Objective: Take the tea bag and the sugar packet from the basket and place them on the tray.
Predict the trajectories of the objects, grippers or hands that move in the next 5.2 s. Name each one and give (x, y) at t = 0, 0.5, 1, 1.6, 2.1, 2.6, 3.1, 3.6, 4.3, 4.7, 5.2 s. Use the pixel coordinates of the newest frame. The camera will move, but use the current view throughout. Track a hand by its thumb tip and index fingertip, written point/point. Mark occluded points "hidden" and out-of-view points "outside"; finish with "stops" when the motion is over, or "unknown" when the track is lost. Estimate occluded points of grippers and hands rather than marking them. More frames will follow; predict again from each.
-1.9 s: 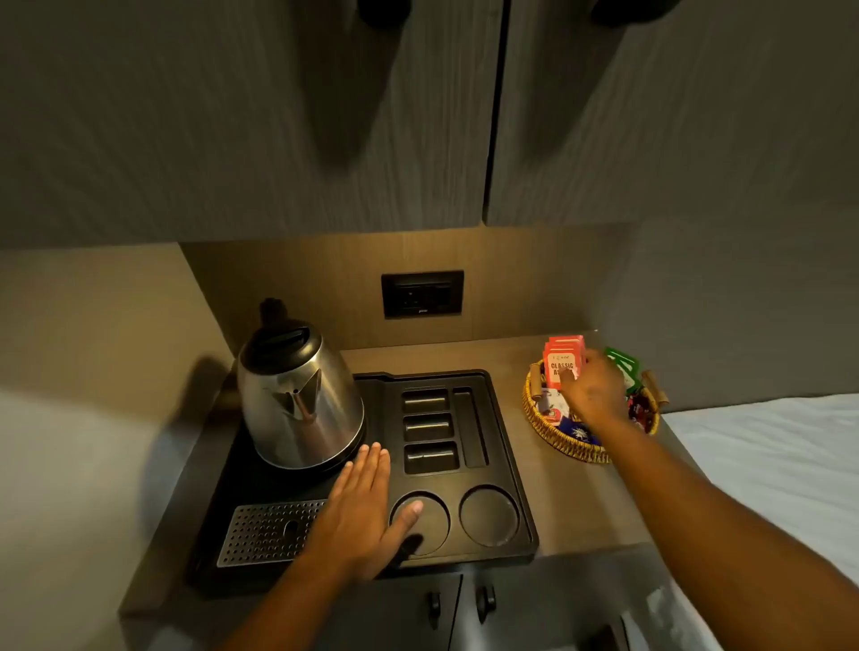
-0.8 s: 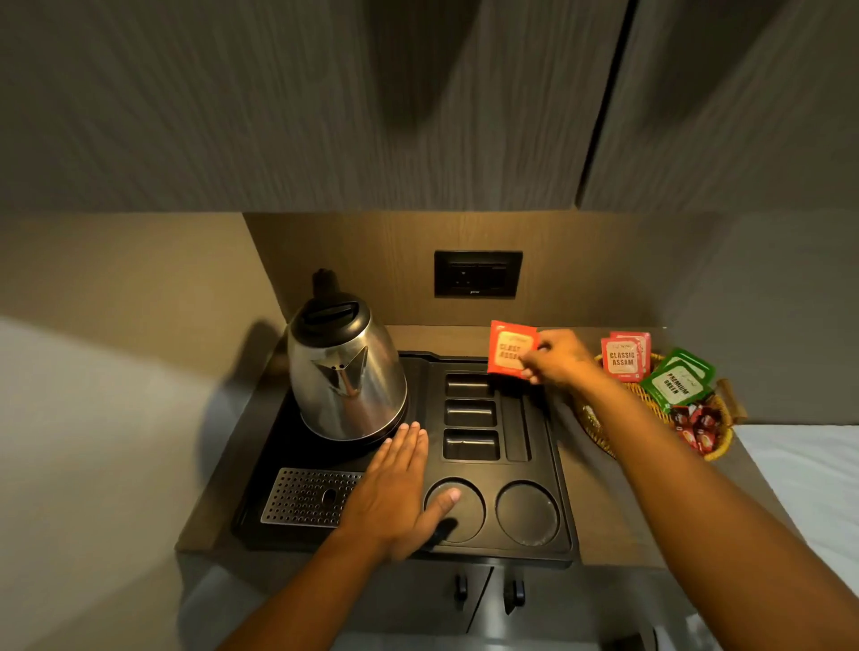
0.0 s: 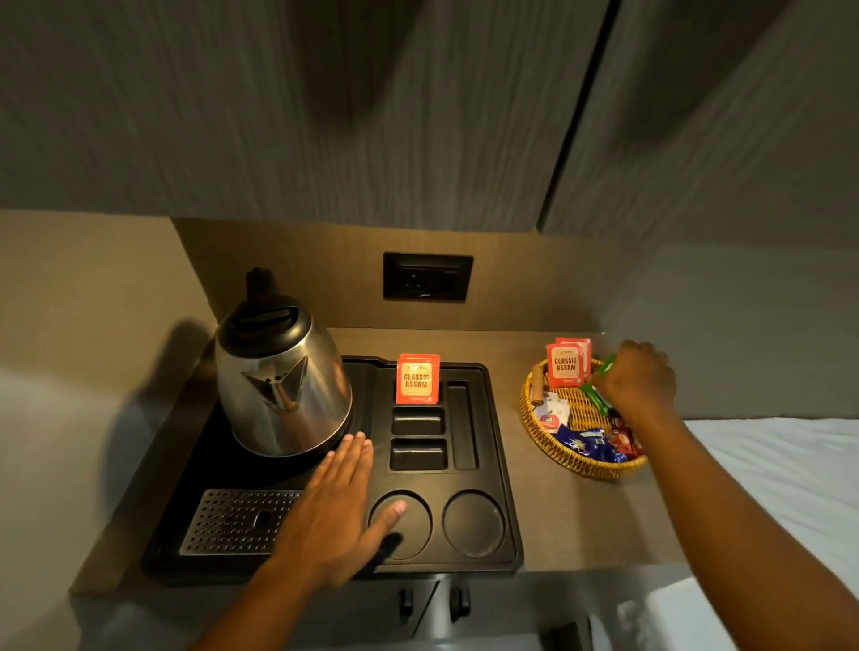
green Premium Green tea bag: (599, 385) (606, 379) (477, 378) (415, 408) stops
white sugar packet: (552, 415) (552, 415) (552, 415) (550, 414) (548, 414) (473, 417) (425, 449) stops
blue sachet: (577, 440) (577, 440) (577, 440) (577, 440) (577, 440) (577, 440) (577, 440) (565, 435) (454, 403) stops
right hand: (589, 380)/(618, 360) (608, 384)/(626, 372) (486, 375)/(483, 371) (472, 371)/(473, 350) (558, 420)/(556, 414) (472, 415)/(472, 415) (565, 429)/(565, 407) (576, 447)/(579, 443) (561, 382)/(572, 391) (604, 422)/(621, 409) (592, 393)/(606, 392)

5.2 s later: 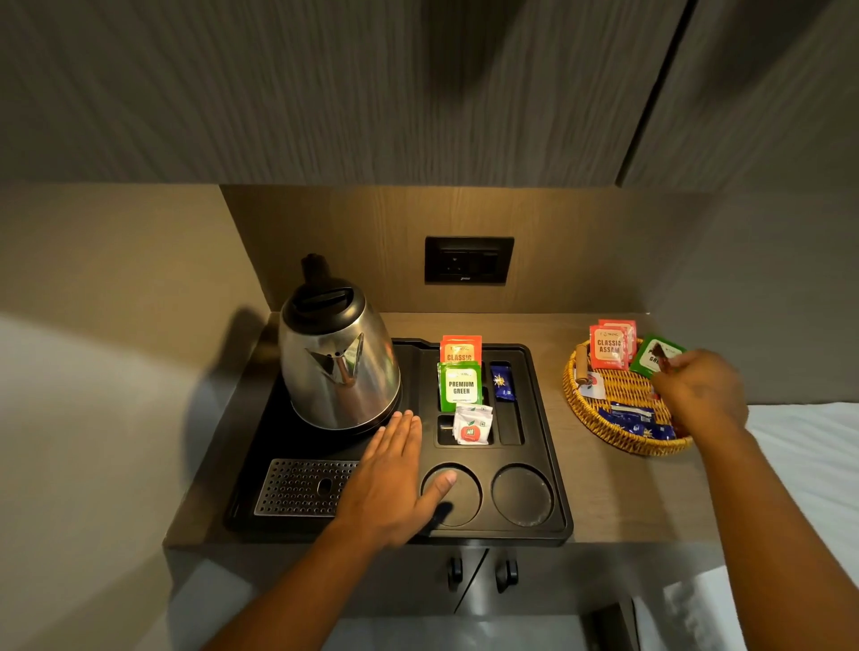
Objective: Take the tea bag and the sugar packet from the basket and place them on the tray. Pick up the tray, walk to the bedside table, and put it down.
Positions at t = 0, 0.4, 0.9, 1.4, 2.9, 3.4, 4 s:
red Classic Assam tea bag: (460, 350) (460, 350) (460, 350) (460, 350) outside hidden hidden
green Premium Green tea bag: (460, 385) (460, 385) (460, 385) (460, 385) outside hidden hidden
white sugar packet: (472, 424) (472, 424) (472, 424) (472, 424) outside hidden hidden
red coffee stick sachet: (662, 360) (503, 400) (505, 410) (505, 410) outside hidden hidden
black serving tray: (403, 436) (403, 436) (405, 442) (407, 443) outside hidden hidden
steel electric kettle: (338, 354) (338, 354) (338, 354) (338, 354) outside hidden hidden
left hand: (451, 468)/(418, 410) (452, 469)/(418, 410) (431, 470)/(405, 422) (280, 401)/(273, 408) outside unknown
right hand: (640, 370)/(655, 369) (496, 407)/(507, 408) (532, 406)/(547, 421) (532, 392)/(538, 422) unknown

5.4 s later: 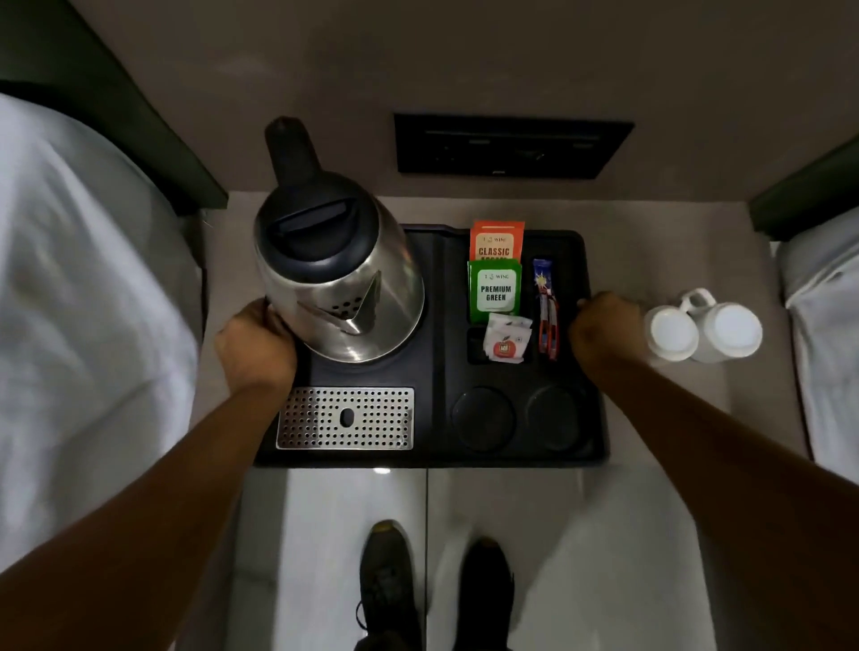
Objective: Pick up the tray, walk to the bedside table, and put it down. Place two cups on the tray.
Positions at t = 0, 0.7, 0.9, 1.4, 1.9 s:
white cup: (670, 333) (670, 333) (678, 333) (523, 405) (491, 416)
white cup: (727, 330) (724, 332) (713, 324) (605, 415) (560, 410)
left hand: (262, 316)/(269, 326) (696, 422)/(662, 332) (676, 381)/(663, 301) (543, 444)/(510, 369) (511, 443)/(476, 374)
right hand: (587, 310)/(588, 325) (715, 372)/(762, 302) (698, 357)/(743, 303) (571, 434)/(628, 386) (531, 434)/(587, 382)

